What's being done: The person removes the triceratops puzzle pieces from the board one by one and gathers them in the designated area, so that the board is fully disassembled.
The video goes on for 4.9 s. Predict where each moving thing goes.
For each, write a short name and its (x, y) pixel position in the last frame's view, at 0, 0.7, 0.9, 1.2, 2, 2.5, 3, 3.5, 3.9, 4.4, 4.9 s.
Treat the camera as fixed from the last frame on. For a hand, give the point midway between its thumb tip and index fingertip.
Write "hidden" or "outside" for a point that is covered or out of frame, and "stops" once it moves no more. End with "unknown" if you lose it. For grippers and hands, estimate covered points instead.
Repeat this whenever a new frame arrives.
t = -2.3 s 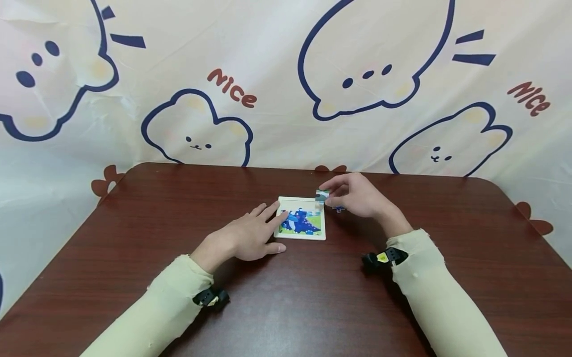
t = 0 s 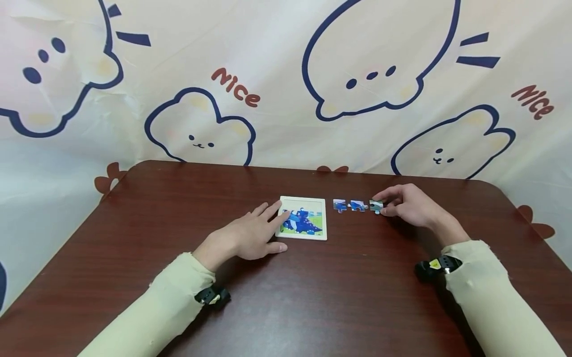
right hand: (372, 205) (370, 206) (370, 206) (371, 205) (309, 198) (285, 214) stops

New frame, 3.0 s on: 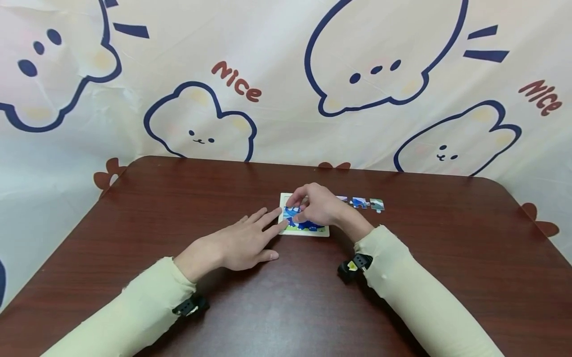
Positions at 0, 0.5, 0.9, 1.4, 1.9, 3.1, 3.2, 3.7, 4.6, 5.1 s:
light blue puzzle edge piece: (291, 212) (291, 213) (291, 212) (291, 212) (291, 212) (293, 211) (293, 211) (296, 207) (321, 199) (341, 200)
right hand: (284, 213) (285, 213) (285, 213) (284, 213) (284, 214) (285, 213) (285, 212) (287, 208) (314, 200) (336, 201)

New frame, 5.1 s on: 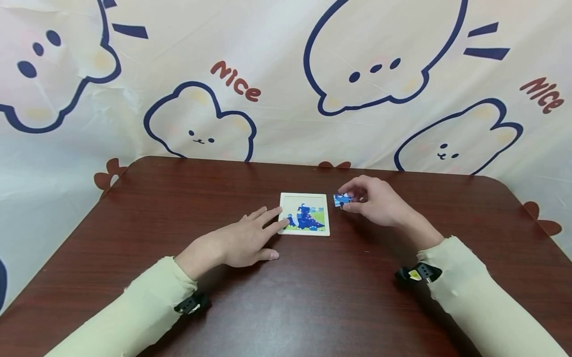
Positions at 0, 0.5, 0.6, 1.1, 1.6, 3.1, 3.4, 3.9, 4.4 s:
light blue puzzle edge piece: (341, 199) (346, 213) (346, 214) (344, 217) (344, 218) hidden hidden hidden hidden
right hand: (336, 200) (342, 213) (342, 215) (341, 218) (342, 219) (297, 212) stops

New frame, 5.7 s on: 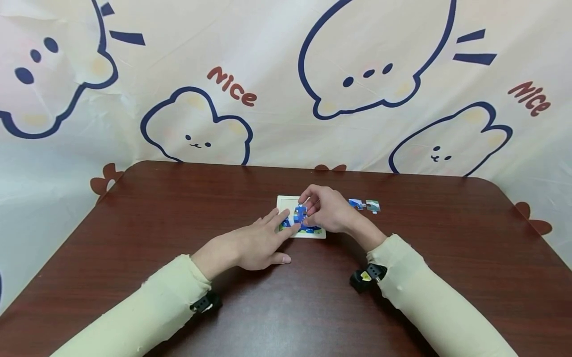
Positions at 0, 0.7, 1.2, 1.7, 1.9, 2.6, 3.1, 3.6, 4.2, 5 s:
dark blue puzzle center piece: (300, 213) (303, 211) (310, 207) (333, 205) (341, 206) (361, 220) stops
left hand: (290, 243) (291, 242) (289, 242) (289, 243) (289, 242) (298, 245) (306, 244) (307, 244) unknown
right hand: (296, 213) (297, 210) (307, 207) (328, 205) (336, 206) (357, 219) (360, 220) (344, 214) (309, 216) (309, 219)

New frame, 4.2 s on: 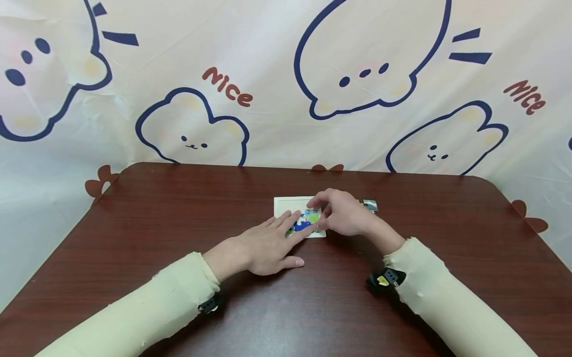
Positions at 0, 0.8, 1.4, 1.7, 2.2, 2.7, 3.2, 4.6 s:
green and light blue puzzle edge piece: (313, 215) (312, 217) (311, 216) (311, 216) (311, 215) (312, 214) (311, 214) (342, 205)
right hand: (306, 216) (306, 219) (306, 219) (306, 219) (306, 218) (305, 216) (305, 215) (338, 206)

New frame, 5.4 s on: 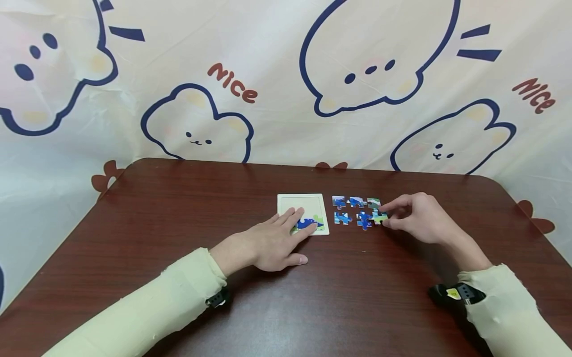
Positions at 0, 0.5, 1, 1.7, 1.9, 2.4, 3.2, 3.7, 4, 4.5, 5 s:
right hand: (376, 217) (379, 221) (377, 219) (338, 206) (318, 209) (282, 223) stops

